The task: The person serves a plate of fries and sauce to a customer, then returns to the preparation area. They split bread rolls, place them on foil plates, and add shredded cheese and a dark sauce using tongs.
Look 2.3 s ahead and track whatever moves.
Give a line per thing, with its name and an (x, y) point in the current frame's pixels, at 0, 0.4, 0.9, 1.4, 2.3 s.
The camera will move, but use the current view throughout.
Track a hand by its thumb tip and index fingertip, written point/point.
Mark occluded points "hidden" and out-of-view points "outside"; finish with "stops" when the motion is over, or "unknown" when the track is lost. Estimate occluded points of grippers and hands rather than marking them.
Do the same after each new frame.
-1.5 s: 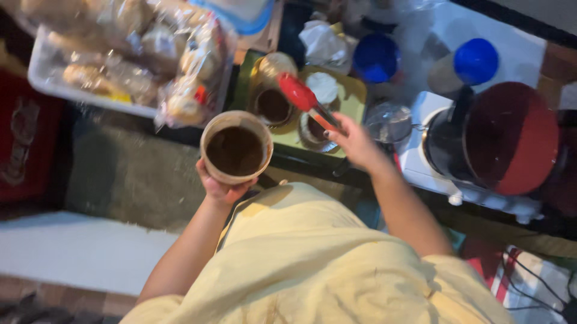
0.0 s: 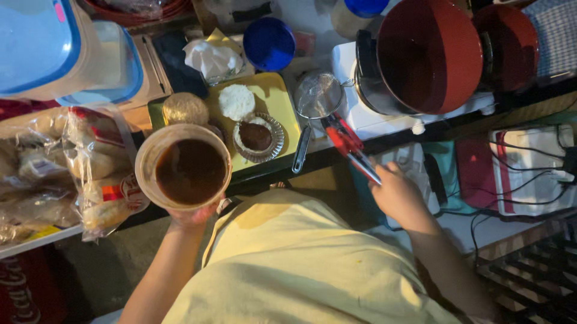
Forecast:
plastic jar of dark sauce: (184, 167) (182, 164) (171, 154) (185, 133) (244, 133)
red-tipped metal tongs: (352, 151) (332, 131) (319, 139) stops
round blue jar lid: (269, 43) (269, 43) (269, 39) (221, 36) (247, 103)
left hand: (152, 177)/(192, 146) (150, 175)/(195, 143) (134, 172)/(175, 132) (143, 159)/(178, 123) (203, 127)/(244, 105)
right hand: (374, 187)/(375, 170) (333, 151)/(334, 131) (276, 63)/(270, 53) (254, 4)/outside (214, 123)/(173, 62)

